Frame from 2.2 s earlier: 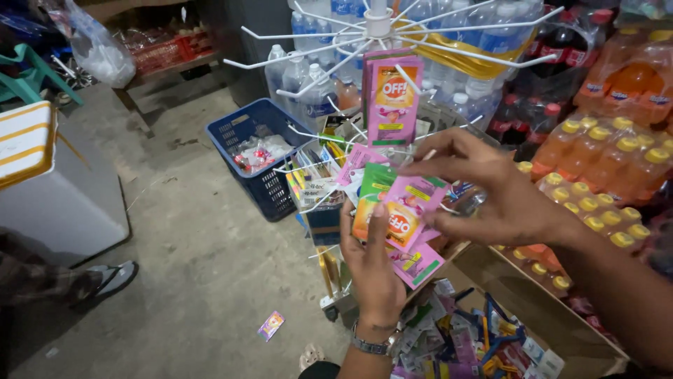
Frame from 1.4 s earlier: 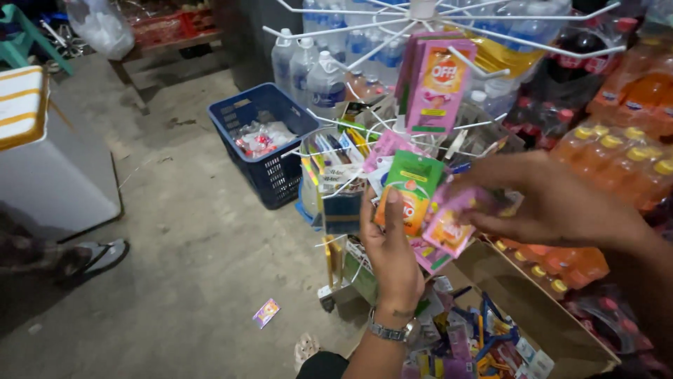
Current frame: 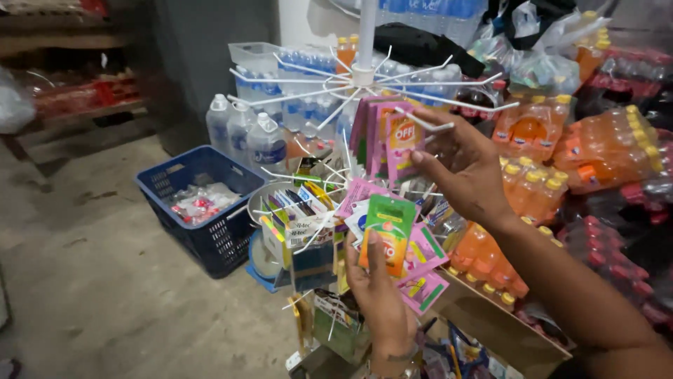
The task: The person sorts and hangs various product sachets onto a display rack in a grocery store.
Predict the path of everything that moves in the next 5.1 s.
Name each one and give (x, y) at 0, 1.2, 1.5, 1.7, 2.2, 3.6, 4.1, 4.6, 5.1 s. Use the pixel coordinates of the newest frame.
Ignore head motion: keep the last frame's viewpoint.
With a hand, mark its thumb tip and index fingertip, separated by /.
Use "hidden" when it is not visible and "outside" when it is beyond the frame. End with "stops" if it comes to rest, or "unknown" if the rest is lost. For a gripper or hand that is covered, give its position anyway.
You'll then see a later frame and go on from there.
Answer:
bunch of assorted sachets: (391, 244) (342, 241) (362, 252) (368, 251) (372, 256) (313, 269) (321, 271) stops
green and orange OFF! sachet: (386, 236) (410, 264) (440, 224) (500, 158) (500, 149) (443, 144) stops
pink OFF! sachet: hidden hidden hidden hidden hidden (446, 208) (499, 150) (494, 138) (440, 142)
left hand: (372, 238)/(362, 221) (328, 242)/(322, 227) (334, 236)/(327, 228) (336, 238)/(329, 230) (343, 238)/(334, 227) (279, 256)/(289, 255) (286, 252)/(292, 247) (288, 250)/(294, 246) (292, 249)/(298, 246)
right hand: (415, 156)/(419, 113) (415, 269)/(386, 234) (449, 232)/(471, 220) (495, 169)/(521, 155) (491, 163)/(495, 140) (469, 198)/(467, 197) (526, 189)/(535, 156) (511, 189)/(520, 154) (446, 208)/(455, 159)

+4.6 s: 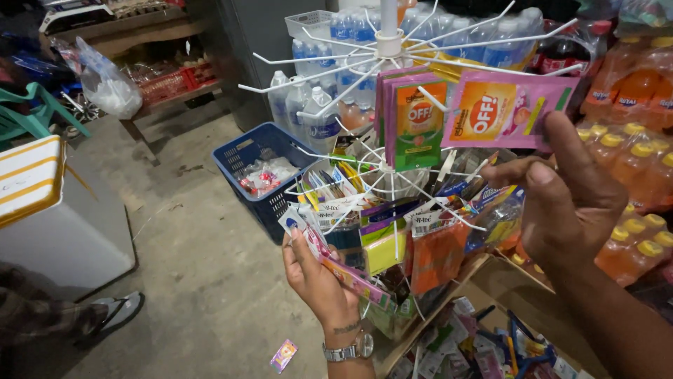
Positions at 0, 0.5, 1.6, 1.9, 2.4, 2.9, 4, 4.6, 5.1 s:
bunch of assorted sachets: (328, 256) (331, 256) (403, 248) (422, 247) (488, 229) (508, 252) (505, 243) (478, 233) (449, 181)
pink OFF! sachet: (509, 112) (446, 118) (379, 131) stops
pink OFF! sachet: hidden hidden (432, 275) (453, 267) (501, 233) (518, 253) (518, 252) (528, 195) (536, 160)
white and pink Dove sachet: hidden hidden hidden hidden hidden hidden hidden (504, 257) (487, 196)
white Rexona sachet: hidden hidden hidden hidden hidden hidden hidden (453, 205) (413, 165)
left hand: (293, 234)/(301, 230) (297, 233)/(304, 229) (386, 245)/(378, 233) (412, 255)/(400, 244) (453, 248)/(445, 219) (492, 261)/(486, 232) (505, 242)/(506, 221) (493, 232)/(463, 210) (467, 174)/(441, 158)
right hand: (540, 173)/(553, 128) (460, 194)/(475, 135) (437, 279)/(430, 255) (445, 276)/(441, 246) (503, 234)/(516, 194) (525, 252)/(519, 188) (514, 242)/(515, 174) (532, 178)/(559, 170) (549, 203)/(549, 165)

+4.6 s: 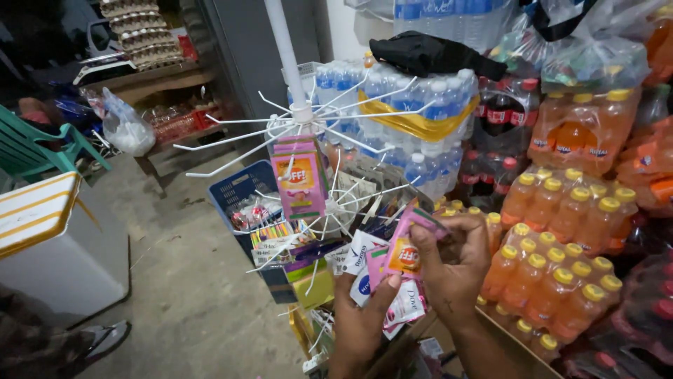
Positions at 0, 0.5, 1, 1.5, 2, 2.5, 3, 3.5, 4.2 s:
bunch of assorted sachets: (384, 279) (343, 234) (342, 244) (338, 251) (338, 251) (321, 245) (317, 245) (324, 242) (316, 257)
pink OFF! sachet: (410, 247) (419, 215) (399, 187) (397, 189) (394, 185) (340, 153) (330, 163) (319, 163) (319, 163)
white and pink Dove sachet: (405, 303) (375, 248) (375, 258) (371, 262) (370, 264) (356, 256) (346, 256) (353, 251) (353, 241)
pink OFF! sachet: hidden (342, 218) (339, 227) (334, 234) (334, 235) (318, 228) (307, 229) (323, 223) (324, 250)
white Rexona sachet: (363, 253) (310, 219) (305, 230) (300, 239) (297, 241) (282, 233) (273, 233) (291, 223) (284, 243)
left hand: (392, 279)/(376, 257) (354, 228)/(339, 212) (349, 236)/(341, 219) (346, 242)/(336, 223) (345, 243)/(329, 225) (327, 241)/(316, 225) (316, 244)/(308, 230) (330, 244)/(329, 223) (317, 250)/(322, 236)
right hand: (415, 232)/(437, 225) (434, 254)/(430, 220) (396, 266)/(404, 184) (397, 261)/(402, 186) (402, 249)/(398, 185) (350, 200)/(343, 154) (337, 222)/(333, 171) (347, 265)/(352, 222) (370, 224)/(367, 209)

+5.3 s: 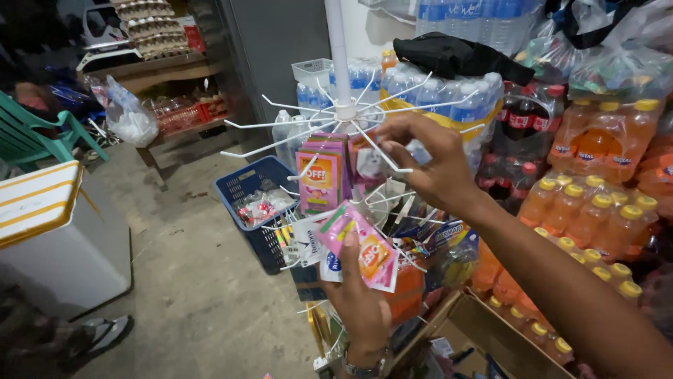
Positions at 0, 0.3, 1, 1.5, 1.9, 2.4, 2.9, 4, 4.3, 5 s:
bunch of assorted sachets: (349, 247) (349, 246) (401, 251) (384, 253) (381, 254) (380, 252) (374, 239) (387, 262) (376, 252) (397, 257)
pink OFF! sachet: (357, 243) (356, 241) (423, 245) (459, 191) (454, 177) (395, 170) (371, 158) (371, 158) (371, 158) hidden
white Rexona sachet: (310, 238) (309, 235) (379, 227) (362, 227) (358, 229) (355, 227) (363, 217) (429, 187) (397, 169) (367, 162)
left hand: (348, 244)/(336, 234) (343, 242)/(337, 229) (384, 236)/(399, 222) (367, 234)/(398, 227) (360, 236)/(390, 226) (357, 234)/(382, 222) (365, 225)/(382, 219) (375, 245)/(404, 231) (359, 233)/(385, 218) (367, 236)/(394, 250)
right hand: (386, 145)/(382, 132) (383, 148)/(379, 127) (427, 247)/(417, 208) (478, 195)/(468, 180) (479, 197)/(466, 173) (415, 217)/(405, 174) (421, 212)/(403, 203) (438, 190)/(439, 157) (406, 177)/(411, 159) (401, 245)/(400, 228)

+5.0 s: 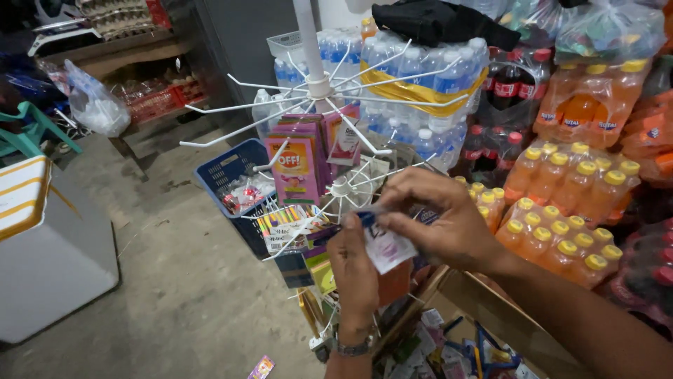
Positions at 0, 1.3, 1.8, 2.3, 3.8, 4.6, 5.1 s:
white Nivea sachet: (383, 240) (361, 160) (351, 150) (351, 150) hidden hidden hidden
white Rexona sachet: hidden (349, 245) (347, 218) (368, 199) (351, 143) hidden hidden
left hand: (350, 220)/(378, 232) (333, 234)/(333, 224) (332, 216)/(334, 202) (362, 218)/(360, 208) (341, 225)/(330, 222) (418, 346)/(417, 341) (399, 361)/(398, 357)
right hand: (384, 228)/(383, 210) (374, 150)/(369, 131) (379, 221)/(376, 200) (399, 197)/(394, 185) (371, 148)/(376, 121) (483, 300)/(475, 297) (433, 342)/(447, 330)

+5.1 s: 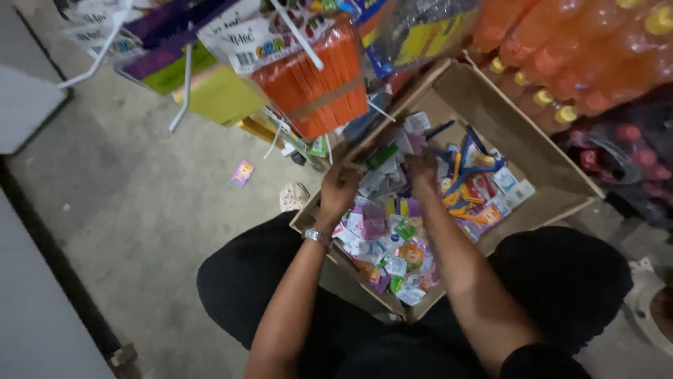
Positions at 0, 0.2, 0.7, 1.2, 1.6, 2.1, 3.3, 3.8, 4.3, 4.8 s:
handful of mixed sachets: hidden hidden hidden (404, 144) (382, 165) (338, 155) (225, 39) (227, 18) (206, 20) (162, 2)
pink OFF! sachet: hidden hidden hidden hidden (419, 140) (502, 69) hidden hidden hidden hidden
purple OFF! Kids sachet: hidden hidden hidden hidden hidden (369, 149) outside outside hidden hidden
left hand: (357, 174)/(357, 170) (358, 172)/(358, 171) (366, 170)/(365, 166) (423, 190)/(382, 130) (384, 157)/(406, 155) (343, 126)/(398, 110) outside outside outside outside
right hand: (406, 154)/(424, 143) (382, 158)/(408, 149) (384, 162)/(396, 158) (393, 153)/(404, 158) (415, 157)/(402, 174) (521, 113)/(505, 87) unknown

